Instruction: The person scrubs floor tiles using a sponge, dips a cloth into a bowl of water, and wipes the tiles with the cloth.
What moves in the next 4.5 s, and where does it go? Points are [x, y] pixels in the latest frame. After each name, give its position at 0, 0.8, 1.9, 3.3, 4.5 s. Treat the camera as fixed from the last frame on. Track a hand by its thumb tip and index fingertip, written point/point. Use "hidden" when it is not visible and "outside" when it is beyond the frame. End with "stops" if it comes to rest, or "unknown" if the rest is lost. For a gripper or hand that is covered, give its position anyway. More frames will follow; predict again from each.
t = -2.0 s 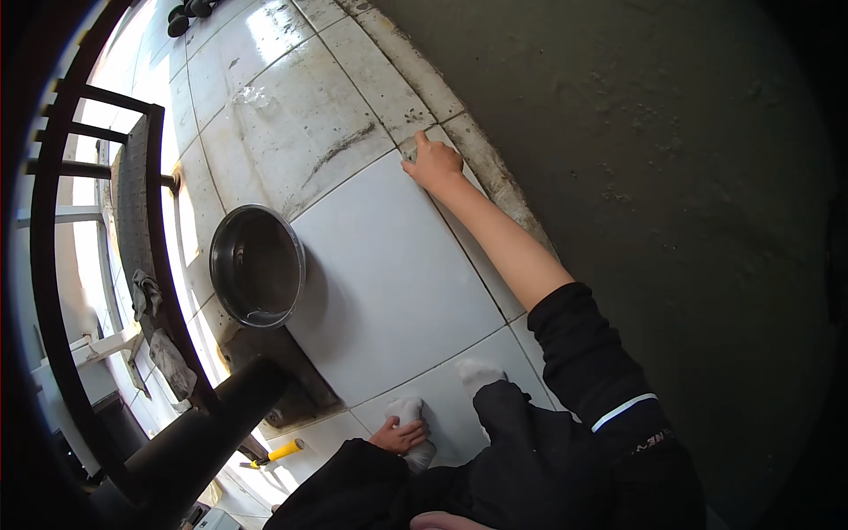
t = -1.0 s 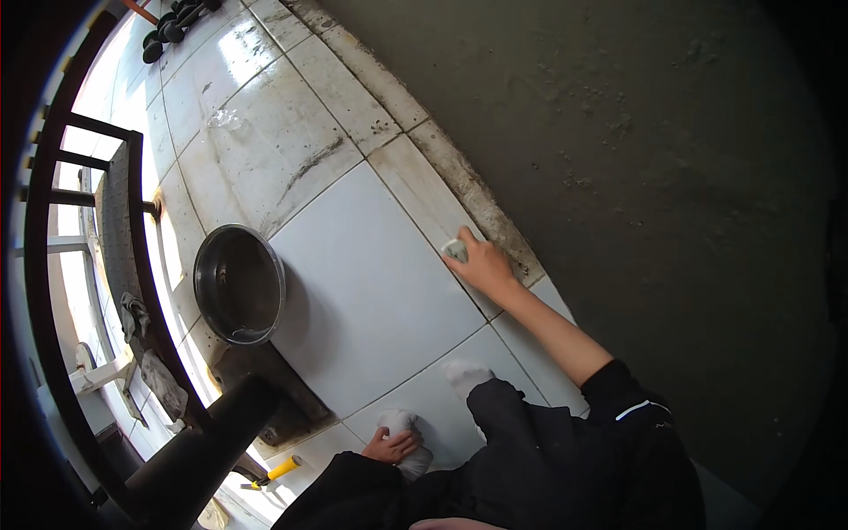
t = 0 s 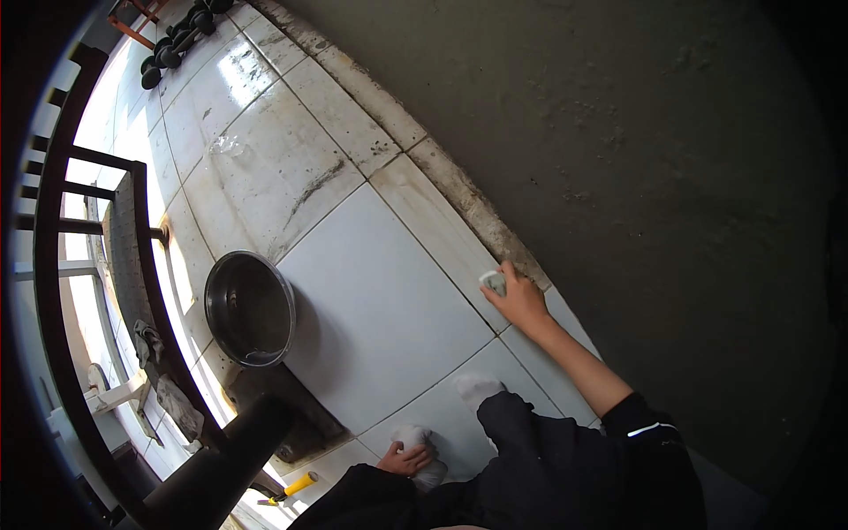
white sponge wrapped in gray-green cloth: [493, 282] [419, 183] [535, 310] [518, 319] [535, 313]
right hand: [485, 291]/[503, 272] [412, 196]/[428, 170] [546, 295]/[535, 320] [515, 334]/[530, 311] [526, 329]/[541, 308]

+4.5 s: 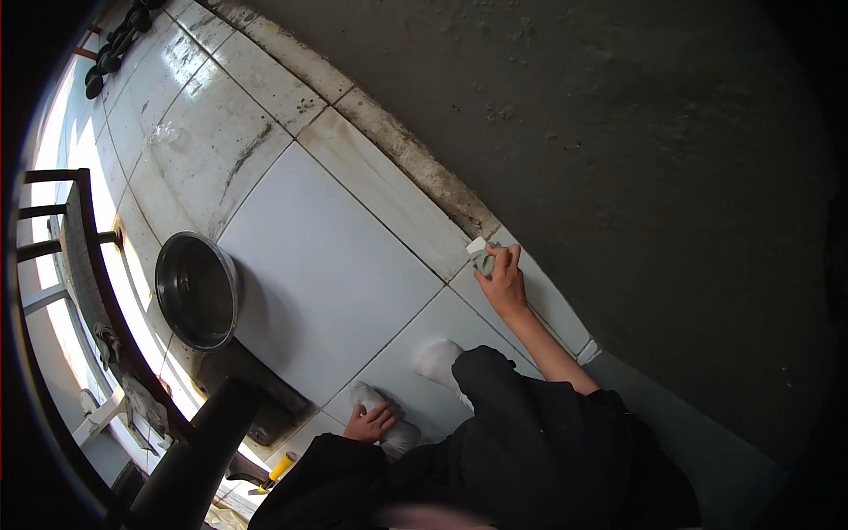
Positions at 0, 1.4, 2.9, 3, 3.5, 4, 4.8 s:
white sponge wrapped in gray-green cloth: [484, 256] [479, 253] [443, 213] [435, 203] [434, 198] [414, 186] [408, 179]
right hand: [477, 274]/[489, 250] [472, 267]/[488, 246] [441, 228]/[450, 202] [440, 225]/[449, 198] [433, 216]/[443, 188] [412, 200]/[422, 174] [408, 195]/[418, 168]

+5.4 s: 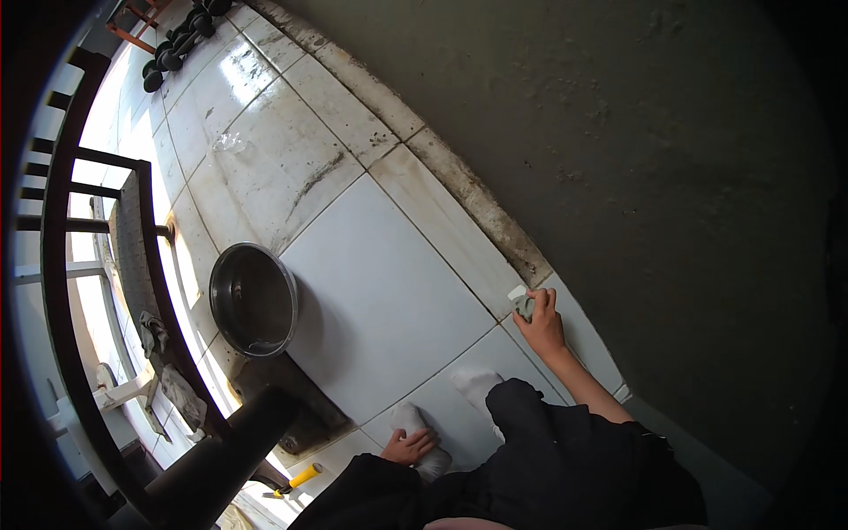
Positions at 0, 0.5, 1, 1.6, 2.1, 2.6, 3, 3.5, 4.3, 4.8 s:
white sponge wrapped in gray-green cloth: [522, 303] [522, 302] [522, 303] [463, 234] [495, 300] [436, 214] [497, 298] [490, 288] [484, 266] [437, 188]
right hand: [515, 317]/[532, 295] [517, 315]/[534, 295] [513, 316]/[531, 294] [462, 251]/[473, 226] [491, 318]/[504, 289] [437, 231]/[448, 203] [494, 314]/[505, 289] [485, 305]/[498, 279] [479, 280]/[489, 253] [434, 199]/[442, 177]

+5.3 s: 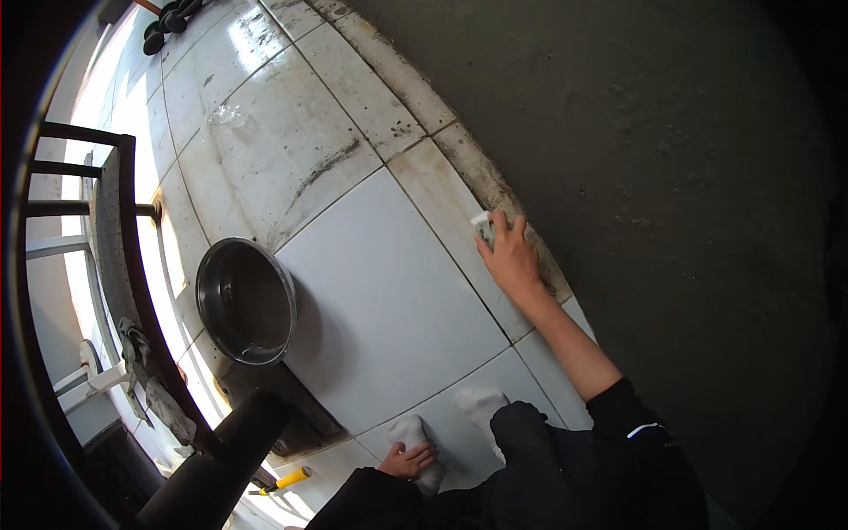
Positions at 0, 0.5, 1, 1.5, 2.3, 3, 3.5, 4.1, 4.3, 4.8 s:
white sponge wrapped in gray-green cloth: [484, 228] [435, 167] [524, 300] [528, 326] [528, 341] [534, 334] [545, 328] [523, 347] [525, 329] [521, 346]
right hand: [479, 241]/[496, 219] [431, 179]/[447, 150] [518, 312]/[530, 290] [524, 342]/[532, 322] [529, 353]/[537, 333] [525, 349]/[538, 329] [537, 341]/[550, 321] [518, 360]/[527, 339] [517, 343]/[529, 320] [514, 359]/[523, 337]

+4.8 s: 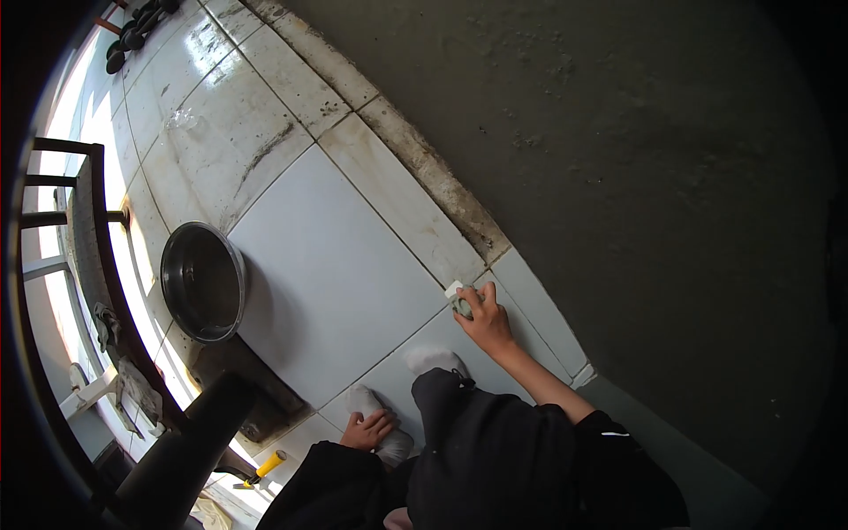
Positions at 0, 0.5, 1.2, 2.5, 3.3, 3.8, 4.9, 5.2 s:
white sponge wrapped in gray-green cloth: [460, 298] [461, 292] [472, 283] [498, 276] [483, 262] [468, 234] [474, 242] [484, 259]
right hand: [455, 313]/[460, 287] [457, 308]/[462, 285] [466, 296]/[472, 272] [489, 284]/[501, 267] [474, 273]/[486, 256] [461, 246]/[474, 229] [466, 254]/[479, 234] [474, 271]/[486, 252]

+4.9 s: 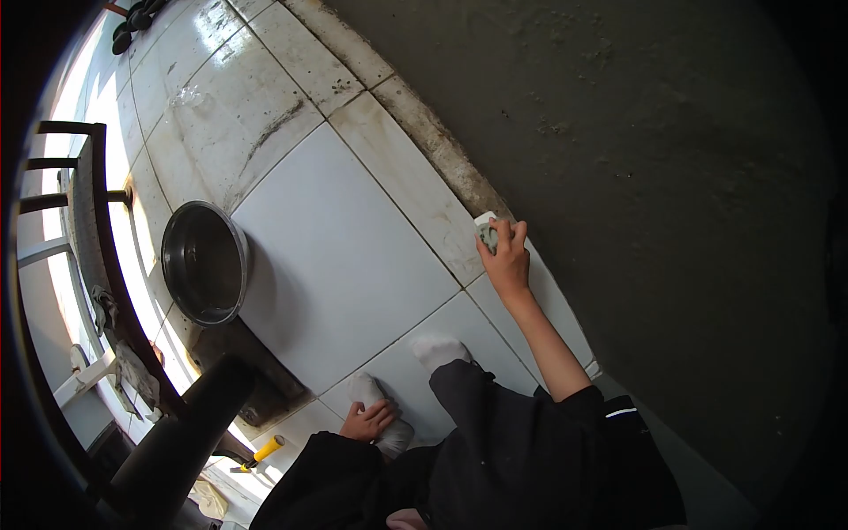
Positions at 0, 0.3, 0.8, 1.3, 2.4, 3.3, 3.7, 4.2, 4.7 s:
white sponge wrapped in gray-green cloth: [488, 231] [497, 249] [488, 234] [457, 202] [437, 212] [389, 172] [457, 256] [392, 160] [443, 199]
right hand: [479, 242]/[494, 222] [486, 260]/[500, 241] [480, 245]/[493, 226] [451, 217]/[461, 193] [427, 223]/[441, 203] [383, 185]/[395, 161] [446, 265]/[456, 244] [377, 162]/[396, 150] [453, 183]/[432, 202]

